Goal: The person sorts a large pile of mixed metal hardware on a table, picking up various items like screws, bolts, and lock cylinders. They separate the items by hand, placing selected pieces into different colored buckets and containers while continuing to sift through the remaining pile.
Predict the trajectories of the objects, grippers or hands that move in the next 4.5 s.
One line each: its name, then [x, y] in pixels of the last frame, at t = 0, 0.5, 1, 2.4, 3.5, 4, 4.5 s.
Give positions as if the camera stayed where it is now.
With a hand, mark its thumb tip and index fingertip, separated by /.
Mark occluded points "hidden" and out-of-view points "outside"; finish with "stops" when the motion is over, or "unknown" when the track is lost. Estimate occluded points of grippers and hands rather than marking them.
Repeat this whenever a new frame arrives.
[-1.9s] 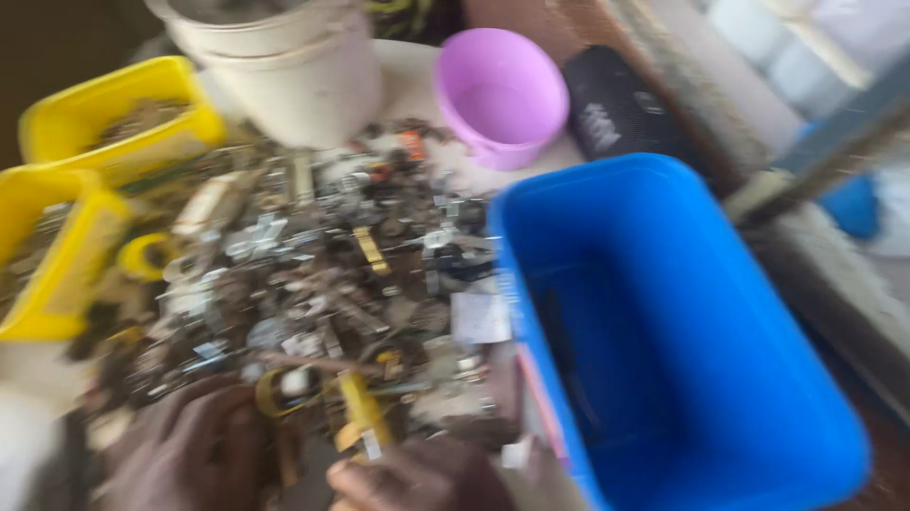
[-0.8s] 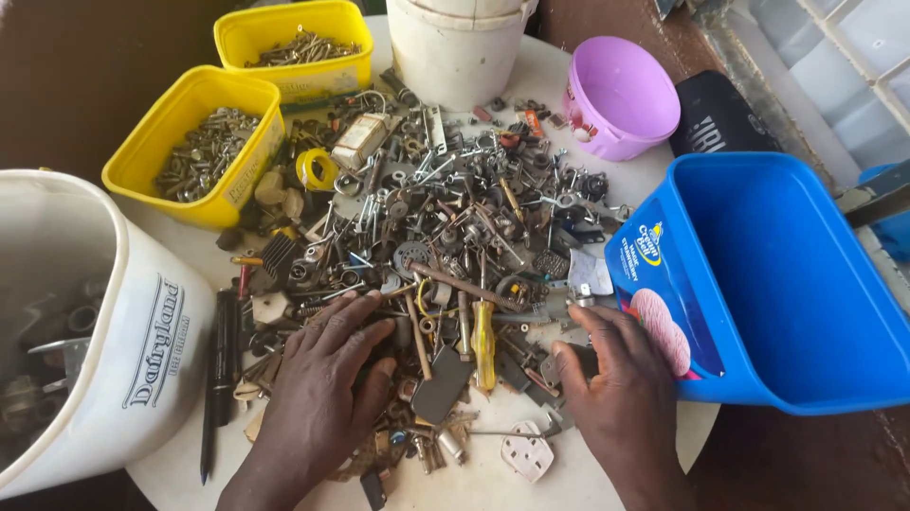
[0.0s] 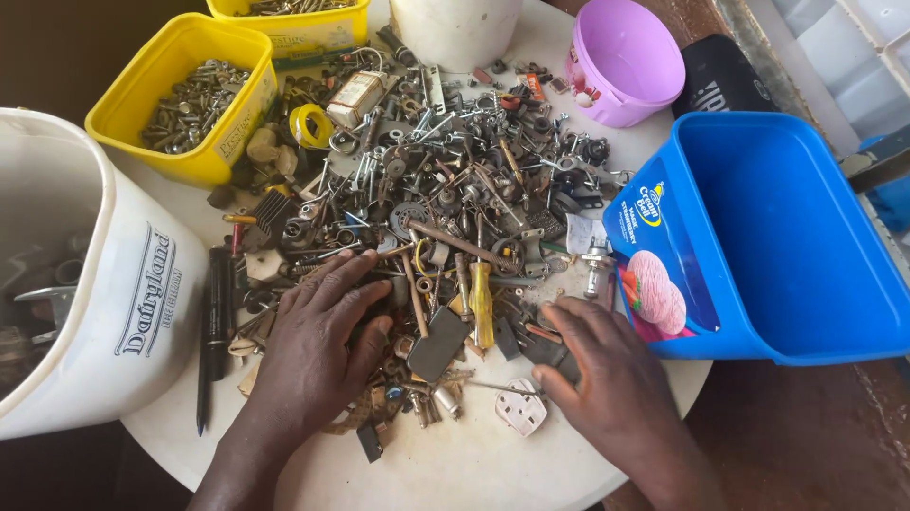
flat dark grey plastic plate: [552, 358] [548, 331] [432, 379] [344, 392] [361, 387] stops
green plastic pipe fitting: hidden [364, 334] [364, 334] [441, 326] hidden [445, 342] [451, 332]
yellow-handled screwdriver: [482, 301] [506, 268] [487, 307] stops
left hand: [385, 322]/[388, 283] [335, 327]/[356, 304] [392, 379]/[403, 341] [285, 424]/[306, 422] [300, 414]/[317, 395] [306, 401]/[325, 391] [299, 408]/[326, 388]
right hand: [537, 373]/[542, 310] [564, 328]/[551, 284] [473, 373]/[457, 347] [468, 327]/[429, 313] [395, 318]/[389, 259] [418, 324]/[420, 298] [424, 231]/[390, 214]

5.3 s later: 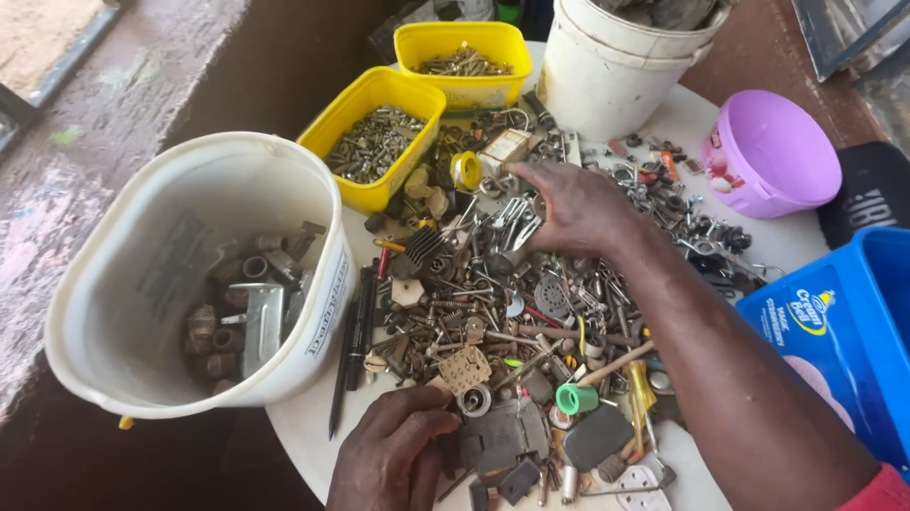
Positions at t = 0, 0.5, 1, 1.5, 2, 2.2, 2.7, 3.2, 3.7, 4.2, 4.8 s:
round metal disc magnet: hidden [630, 140] [675, 125] [669, 135] [568, 234] [559, 237] [541, 233] [504, 197] [541, 222] [556, 231] [562, 235]
large metal screw hook: hidden hidden hidden hidden hidden [532, 211] [535, 200] [516, 164] [566, 197] [580, 207] [596, 196]
left hand: [425, 437]/[453, 422] [434, 433]/[454, 419] [428, 430]/[456, 420] [428, 430]/[455, 421] [490, 254]/[485, 227] [543, 226]/[523, 215] [534, 220]/[528, 208] [504, 179]/[505, 164] [554, 203]/[548, 182] [565, 234]/[561, 196] [575, 236]/[580, 206]
right hand: [513, 259]/[510, 159] [616, 182]/[604, 139] [679, 143]/[622, 135] [646, 161]/[652, 127] [553, 261]/[578, 167] [577, 255]/[573, 186] [580, 260]/[580, 181] [583, 283]/[560, 224] [600, 239]/[613, 207] [582, 235]/[601, 182] [618, 216]/[608, 186]

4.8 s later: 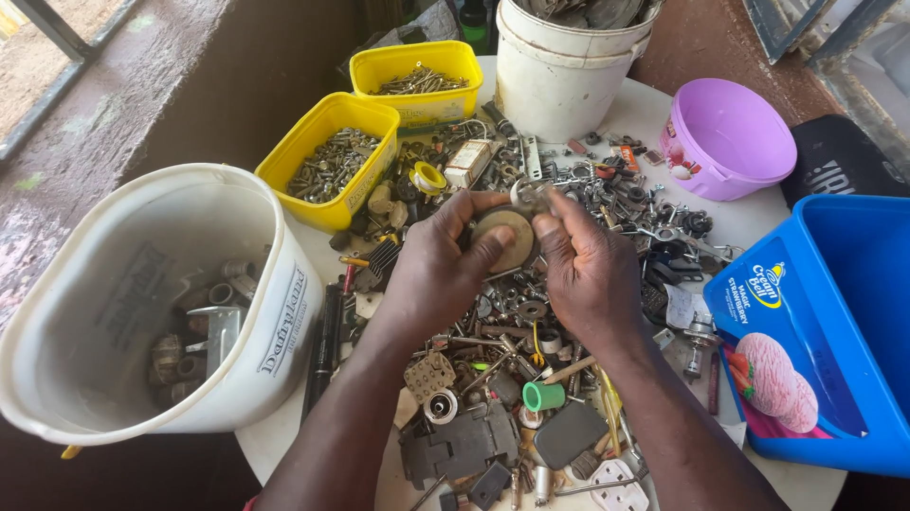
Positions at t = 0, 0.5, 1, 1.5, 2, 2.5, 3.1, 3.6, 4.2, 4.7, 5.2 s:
round metal disc magnet: [500, 238] [495, 240] [466, 218] [468, 221] [463, 219] [462, 237] [463, 255] [475, 288] [502, 282] [469, 224] [523, 235]
large metal screw hook: [532, 197] [550, 232] [515, 227] [505, 226] [547, 236] [561, 253] [491, 230] [134, 323] outside stops
left hand: [511, 238]/[516, 208] [507, 228]/[503, 207] [465, 202]/[457, 190] [471, 203]/[460, 187] [459, 196]/[454, 186] [492, 232]/[478, 210] [481, 273]/[473, 240] [478, 282]/[478, 263] [499, 270]/[492, 258] [438, 185]/[463, 191] [511, 202]/[536, 183]
right hand: [553, 215]/[544, 187] [555, 234]/[559, 225] [580, 259]/[571, 243] [523, 240]/[516, 226] [568, 202]/[559, 212] [579, 214]/[563, 236] [509, 254]/[493, 220] [143, 347]/[128, 329] outside/[12, 246] [491, 259]/[502, 212] [532, 230]/[549, 197]

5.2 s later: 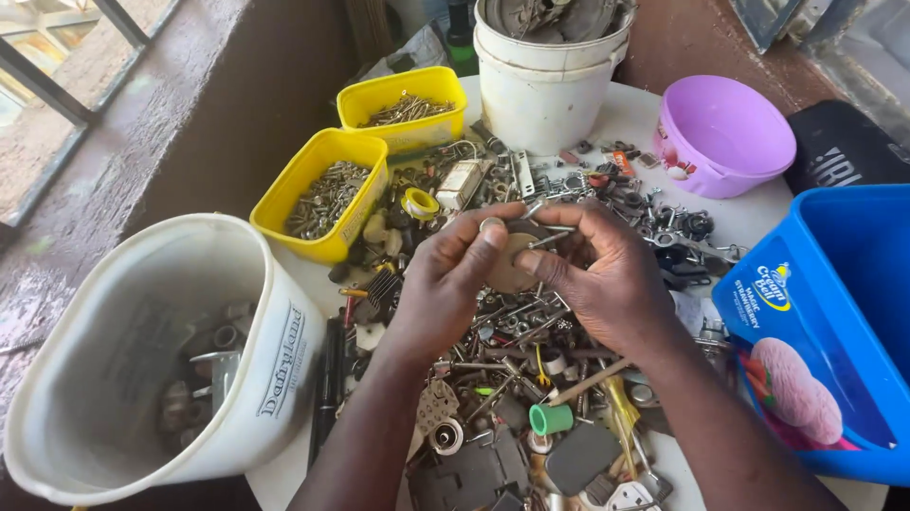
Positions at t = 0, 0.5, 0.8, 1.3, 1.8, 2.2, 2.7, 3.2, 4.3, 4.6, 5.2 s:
round metal disc magnet: [515, 260] [527, 252] [534, 240] [559, 255] [561, 256] [574, 246] [563, 242] [602, 215] [561, 242] [573, 233] [554, 233]
small bunch of nails and screws: hidden hidden hidden hidden [499, 256] [503, 259] [517, 250] hidden [531, 274] hidden hidden
left hand: [498, 229]/[522, 208] [490, 228]/[504, 214] [539, 283]/[524, 204] [530, 288]/[532, 248] [520, 270]/[522, 256] [504, 291]/[510, 272] [537, 260]/[528, 246] [547, 264]/[539, 278] [513, 242]/[534, 256] [522, 252]/[532, 263] [561, 276]/[526, 223]
right hand: [523, 254]/[539, 218] [547, 237]/[546, 203] [557, 239]/[556, 198] [545, 266]/[558, 231] [583, 217]/[575, 222] [593, 210]/[590, 211] [546, 242]/[551, 222] [628, 186]/[628, 174] [581, 218]/[575, 201] [600, 212]/[598, 198] [582, 215]/[590, 205]

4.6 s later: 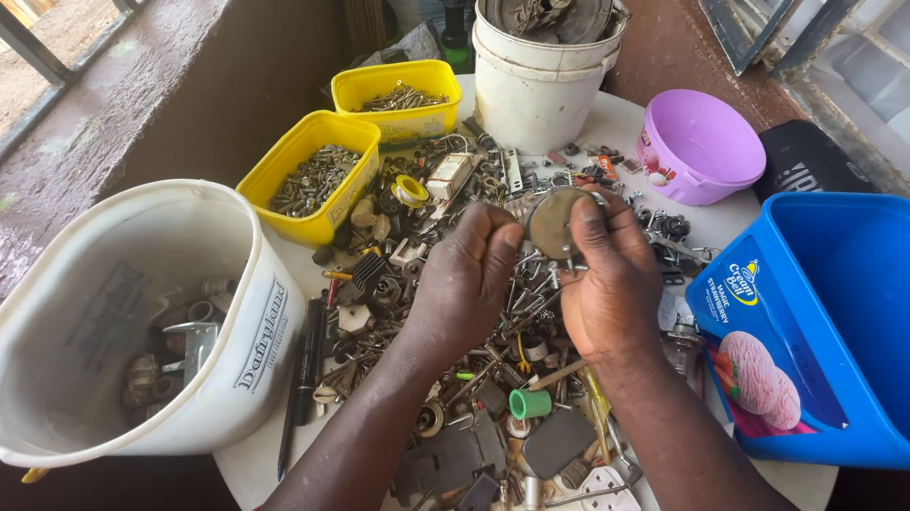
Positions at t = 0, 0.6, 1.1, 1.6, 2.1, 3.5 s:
round metal disc magnet: [562, 223] [544, 219] [550, 224] [559, 224] [510, 219] hidden
small bunch of nails and screws: hidden hidden hidden [505, 231] [510, 209] hidden
left hand: [514, 234]/[522, 247] [550, 259]/[518, 209] [540, 248]/[516, 213] [501, 238]/[511, 220] [499, 231]/[493, 209] [465, 229]/[459, 220]
right hand: [589, 202]/[587, 190] [572, 204]/[579, 196] [552, 221]/[555, 198] [570, 213]/[562, 197] [535, 242]/[556, 183] [325, 60]/[339, 78]

